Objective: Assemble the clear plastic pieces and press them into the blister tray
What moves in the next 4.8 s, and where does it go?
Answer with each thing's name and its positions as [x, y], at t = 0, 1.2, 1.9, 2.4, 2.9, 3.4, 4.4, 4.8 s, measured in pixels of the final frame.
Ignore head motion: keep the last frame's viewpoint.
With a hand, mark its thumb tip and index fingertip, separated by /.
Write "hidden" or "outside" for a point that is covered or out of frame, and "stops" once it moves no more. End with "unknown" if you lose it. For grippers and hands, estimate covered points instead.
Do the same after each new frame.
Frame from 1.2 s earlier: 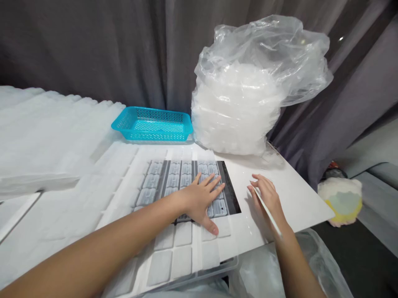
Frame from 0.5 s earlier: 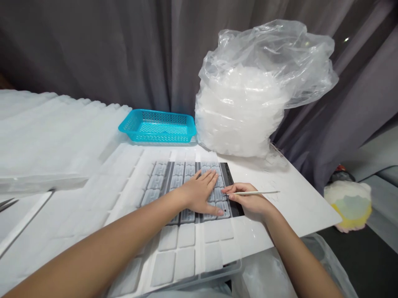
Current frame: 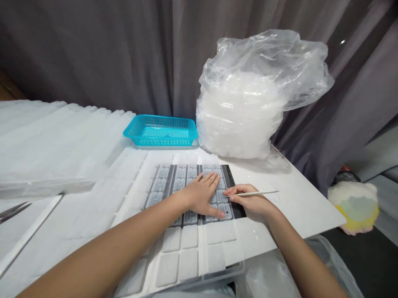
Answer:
thin white pick tool: [252, 194] [243, 178] [252, 179] [245, 178] [243, 191] [247, 175] [246, 176] [245, 178]
right hand: [229, 198]/[229, 199] [224, 184]/[228, 187] [231, 175]/[233, 180] [225, 179]/[225, 183] [226, 180]/[224, 181] [227, 175]/[230, 179] [227, 176]/[228, 179] [226, 178]/[228, 182]

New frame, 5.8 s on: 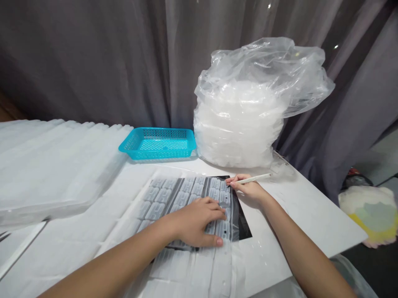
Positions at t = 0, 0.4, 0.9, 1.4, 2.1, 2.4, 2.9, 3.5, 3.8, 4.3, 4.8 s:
thin white pick tool: [249, 180] [245, 192] [253, 182] [252, 189] [256, 187] [256, 187] [262, 196] [256, 208] [266, 188] [243, 191] [238, 188]
clear plastic blister tray: [177, 231] [177, 232] [176, 233] [177, 231] [176, 234] [180, 226] [184, 222] [182, 223] [181, 224] [180, 226] [180, 228]
left hand: [223, 247]/[228, 222] [222, 247]/[228, 223] [221, 253]/[229, 228] [222, 251]/[229, 228] [225, 215]/[229, 201] [228, 201]/[228, 183] [231, 193]/[229, 181] [230, 194]/[228, 179] [230, 193]/[229, 175] [211, 190]/[221, 176] [214, 192]/[220, 182]
right hand: [230, 183]/[234, 187] [227, 188]/[231, 191] [232, 181]/[235, 186] [231, 190]/[232, 195] [235, 186]/[237, 191] [233, 182]/[233, 185] [235, 187]/[232, 187] [240, 182]/[234, 181] [252, 170]/[251, 172] [221, 187]/[220, 188] [219, 187]/[219, 189]

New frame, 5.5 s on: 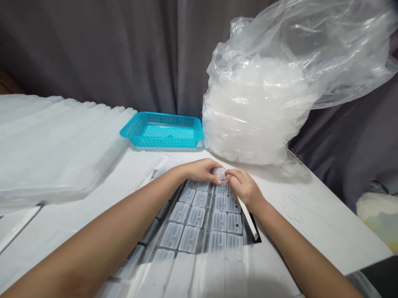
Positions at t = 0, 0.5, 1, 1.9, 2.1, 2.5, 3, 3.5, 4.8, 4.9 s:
thin white pick tool: [246, 213] [259, 190] [254, 189] [252, 194] [253, 195] [253, 202] [272, 187] [247, 199] [250, 204] [249, 203]
left hand: [221, 187]/[224, 180] [221, 187]/[228, 167] [221, 191]/[228, 169] [217, 190]/[222, 166] [217, 190]/[222, 166] [217, 190]/[222, 166] [214, 182]/[216, 160] [207, 172]/[205, 157] [204, 166]/[202, 155] [204, 166]/[202, 155]
right hand: [231, 179]/[226, 181] [233, 188]/[234, 192] [230, 188]/[230, 192] [225, 198]/[230, 203] [227, 198]/[230, 202] [227, 200]/[228, 207] [255, 172]/[252, 174] [220, 200]/[223, 204] [219, 211]/[224, 214] [220, 210]/[224, 213]

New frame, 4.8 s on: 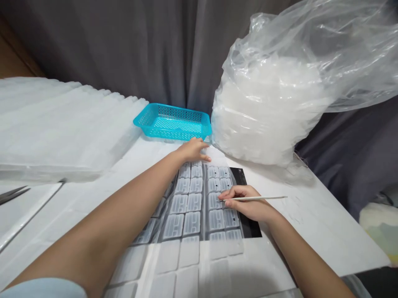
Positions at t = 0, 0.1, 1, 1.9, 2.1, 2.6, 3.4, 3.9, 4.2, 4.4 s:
thin white pick tool: [253, 199] [252, 198] [259, 203] [252, 220] [272, 197] [259, 220] [256, 248] [269, 224] [268, 226] [266, 228]
left hand: [209, 160]/[208, 149] [209, 160]/[208, 149] [199, 149]/[196, 142] [201, 150]/[200, 142] stops
right hand: [223, 202]/[227, 206] [224, 202]/[228, 205] [229, 202]/[231, 204] [235, 186]/[230, 185] [242, 189]/[243, 191] [226, 212]/[225, 213] [231, 205]/[226, 206] [236, 232]/[239, 231] [233, 232]/[237, 232] [230, 234]/[232, 236]

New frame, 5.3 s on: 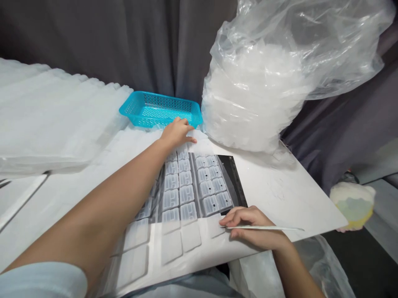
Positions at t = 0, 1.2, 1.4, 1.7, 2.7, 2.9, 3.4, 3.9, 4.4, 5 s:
thin white pick tool: [262, 228] [265, 234] [266, 237] [266, 241] [266, 232] [266, 234] [258, 252] [241, 250] [254, 290] [235, 233]
clear plastic blister tray: [170, 199] [172, 200] [172, 199] [172, 199] [168, 198] [167, 197] [143, 207] [142, 209] stops
left hand: [195, 140]/[193, 132] [195, 140]/[193, 133] [195, 140]/[193, 133] [196, 140]/[193, 133] [195, 138]/[195, 131] [194, 134]/[193, 131] [190, 189]/[203, 162] unknown
right hand: [229, 237]/[230, 234] [229, 234]/[232, 237] [230, 237]/[232, 239] [229, 239]/[231, 239] [246, 205]/[244, 206] [246, 206]/[243, 206] [217, 255]/[218, 252] [202, 264]/[204, 265] [215, 237]/[208, 245] [199, 235]/[201, 237]

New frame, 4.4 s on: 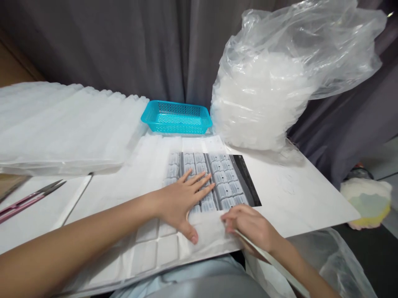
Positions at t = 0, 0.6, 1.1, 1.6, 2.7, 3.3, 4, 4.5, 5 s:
thin white pick tool: [271, 261] [251, 218] [249, 220] [256, 200] [240, 250] [259, 193] [235, 190] [251, 192] [231, 172]
left hand: [197, 241]/[216, 185] [199, 236]/[215, 185] [198, 237]/[214, 185] [198, 239]/[211, 183] [197, 234]/[211, 182] [197, 237]/[210, 181] [195, 234]/[206, 179] [193, 242]/[208, 183] [198, 198]/[205, 179]
right hand: [234, 221]/[229, 228] [219, 220]/[222, 223] [218, 222]/[219, 224] [233, 186]/[232, 187] [217, 224]/[214, 228] [228, 190]/[231, 193] [212, 198]/[213, 202] [227, 172]/[225, 173] [208, 181]/[214, 184]

